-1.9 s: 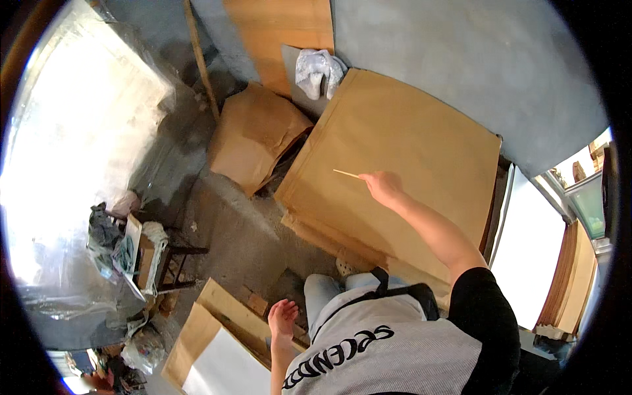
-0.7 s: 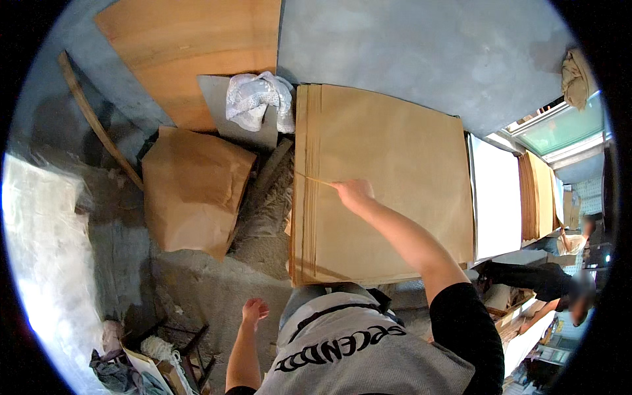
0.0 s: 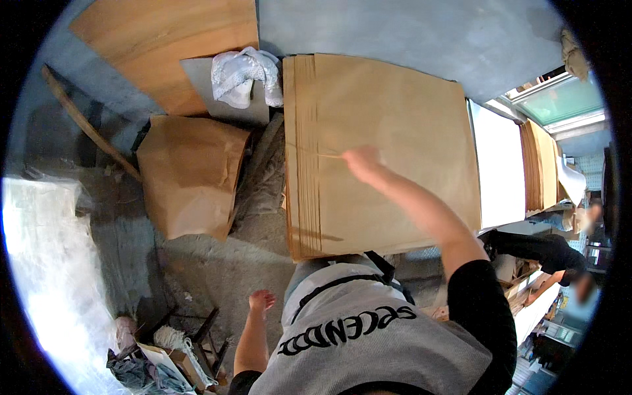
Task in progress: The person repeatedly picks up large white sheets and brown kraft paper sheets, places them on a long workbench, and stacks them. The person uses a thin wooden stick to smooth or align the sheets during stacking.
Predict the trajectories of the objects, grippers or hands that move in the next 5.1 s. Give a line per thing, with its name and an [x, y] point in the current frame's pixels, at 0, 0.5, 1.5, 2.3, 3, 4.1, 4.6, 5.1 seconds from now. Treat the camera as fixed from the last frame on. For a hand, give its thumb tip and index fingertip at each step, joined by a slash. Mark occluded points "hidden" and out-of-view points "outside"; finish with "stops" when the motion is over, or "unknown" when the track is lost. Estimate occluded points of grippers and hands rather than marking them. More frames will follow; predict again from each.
thin wooden stick: [331, 156] [318, 154] [325, 150] [349, 162] [317, 155] [380, 186] [377, 193] [355, 178]
batch of brown kraft sheets: [390, 153] [395, 151] [399, 153] [401, 153] [408, 154] stops
left hand: [265, 290]/[267, 291] [265, 289]/[267, 289] [267, 284]/[268, 285] [257, 296]/[260, 297] [260, 284]/[261, 286] [332, 241]/[335, 224] [326, 243]/[330, 224] [329, 241]/[329, 224]
right hand: [350, 161]/[351, 164] [339, 159]/[340, 163] [343, 158]/[342, 159] [363, 172]/[364, 173] [334, 167]/[337, 170] [397, 202]/[388, 197] [398, 203]/[389, 198] [375, 191]/[365, 184]

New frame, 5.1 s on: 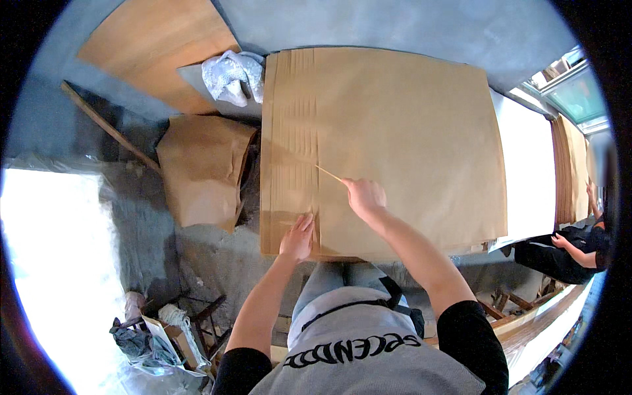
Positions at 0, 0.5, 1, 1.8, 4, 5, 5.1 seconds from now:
thin wooden stick: [333, 175] [389, 217] [328, 187] [432, 244] hidden [298, 358] [299, 359]
batch of brown kraft sheets: [397, 148] [391, 161] [399, 164] [401, 170] outside [355, 394] [356, 394]
left hand: [308, 240]/[311, 222] [310, 197]/[311, 197] [311, 213]/[312, 215] [357, 231]/[360, 235] unknown
right hand: [355, 190]/[346, 183] [398, 229]/[394, 220] [348, 201]/[341, 192] [428, 265]/[425, 268] unknown

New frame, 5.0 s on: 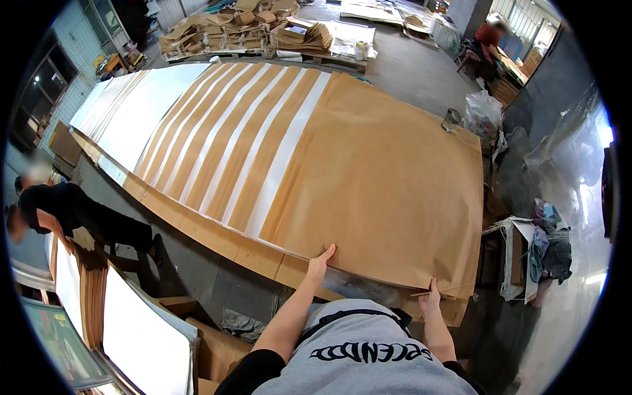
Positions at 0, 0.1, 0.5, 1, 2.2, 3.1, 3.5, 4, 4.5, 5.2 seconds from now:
thin wooden stick: [434, 291] [434, 292] [443, 290] [443, 290] [430, 277] [434, 285] [419, 313] hidden hidden [262, 339]
batch of brown kraft sheets: [380, 183] [379, 182] [377, 185] [373, 195] [371, 201] [387, 202] [396, 204] [381, 198] stops
flat grey metal plate: [359, 287] [359, 287] [359, 287] [359, 287] [359, 287] [359, 287] [367, 289] [354, 291] [339, 303] [308, 294]
left hand: [331, 247]/[335, 246] [330, 248]/[333, 246] [285, 241]/[287, 245] [277, 238]/[282, 244] [307, 244]/[299, 240] [313, 250]/[310, 245] [311, 251]/[307, 245] [308, 252]/[305, 245] [279, 286]/[276, 279] outside
right hand: [436, 279]/[429, 276] [435, 277]/[428, 274] [436, 277]/[429, 274] [438, 276]/[430, 274] [434, 280]/[427, 276] [423, 289]/[416, 295] [393, 309]/[398, 300] [386, 301]/[386, 303] [386, 295]/[383, 290] [281, 339]/[286, 336]

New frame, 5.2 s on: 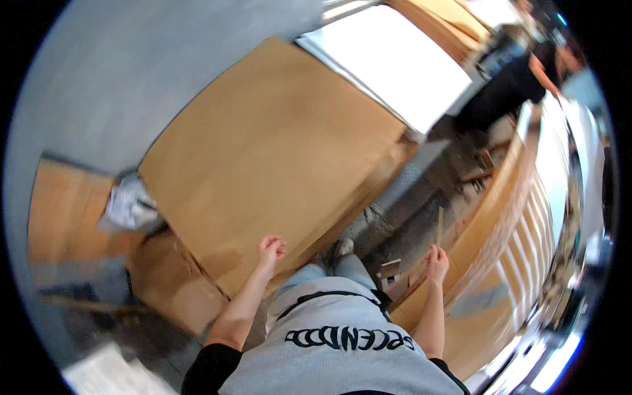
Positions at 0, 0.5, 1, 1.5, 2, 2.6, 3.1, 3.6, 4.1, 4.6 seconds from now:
thin wooden stick: [439, 232] [304, 178] [222, 198] [221, 187] [213, 192] [260, 200] [345, 212] [363, 198] [358, 179] [378, 194]
batch of brown kraft sheets: [272, 158] [272, 158] [277, 148] [284, 146] [286, 149] [286, 161] [283, 172] [283, 176] [264, 173] [269, 173]
left hand: [280, 240]/[280, 238] [264, 270]/[257, 264] [264, 282]/[254, 271] [265, 284]/[259, 272] [265, 287]/[257, 273] [217, 252]/[215, 249] [240, 282]/[249, 268] [277, 247]/[285, 246] [290, 259]/[293, 259] [273, 263]/[281, 265]
right hand: [435, 249]/[430, 251] [315, 185]/[313, 182] [238, 197]/[230, 196] [233, 188]/[225, 188] [224, 195]/[214, 194] [270, 202]/[264, 198] [353, 227]/[359, 228] [350, 202]/[359, 209] [366, 186]/[370, 189] [359, 183]/[365, 190]

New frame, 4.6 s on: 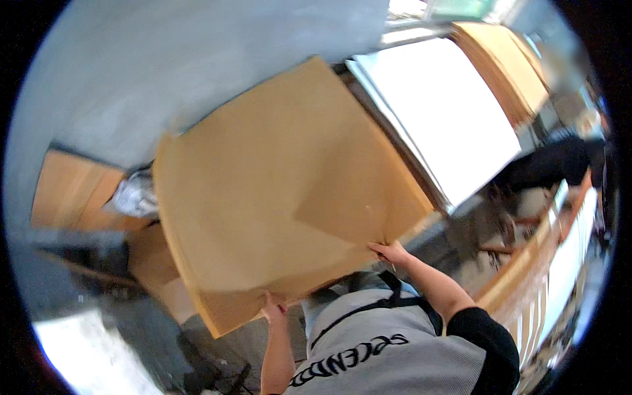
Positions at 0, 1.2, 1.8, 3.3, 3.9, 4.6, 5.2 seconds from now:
thin wooden stick: [386, 261] hidden [245, 263] hidden hidden hidden [409, 242]
batch of brown kraft sheets: [286, 193] [289, 188] [232, 192] [202, 285] [211, 272] [195, 266] [190, 252]
large white sheet: [439, 118] [439, 111] [330, 214] [284, 215] [289, 222] [293, 220] [305, 202]
left hand: [264, 293]/[271, 296] [260, 301]/[265, 304] [281, 295]/[286, 293] [275, 320]/[276, 318] [258, 317]/[262, 312] [253, 321]/[258, 322] [249, 317]/[257, 318]
right hand: [370, 244]/[375, 252] [459, 184]/[458, 186] [270, 273]/[271, 266] [416, 211]/[414, 216] [427, 211]/[424, 215] [419, 226]/[420, 232] [400, 243]/[399, 250]

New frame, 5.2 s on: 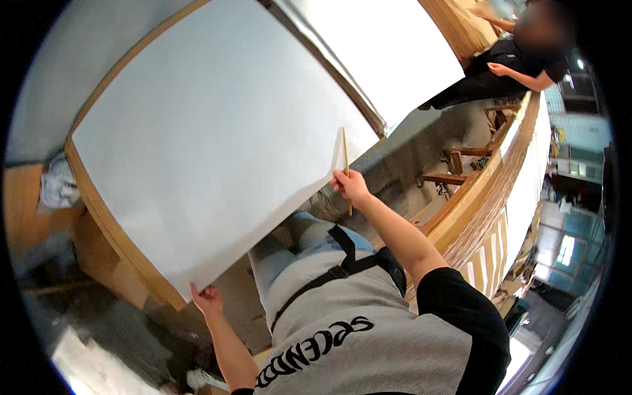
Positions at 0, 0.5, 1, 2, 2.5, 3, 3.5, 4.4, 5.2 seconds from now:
thin wooden stick: [347, 170] [327, 158] hidden hidden hidden hidden [492, 212] [486, 216] [490, 212]
batch of brown kraft sheets: [109, 227] [82, 207] [470, 326] [578, 203] [576, 224] [579, 163] [530, 186] [524, 183] [525, 181]
large white sheet: [217, 138] [211, 134] [528, 252] hidden hidden [570, 206] [518, 208] [517, 206] [516, 200]
left hand: [191, 284]/[199, 284] [157, 258]/[163, 252] unknown
right hand: [336, 171]/[335, 180] [324, 169]/[323, 182] [533, 227]/[526, 227] unknown

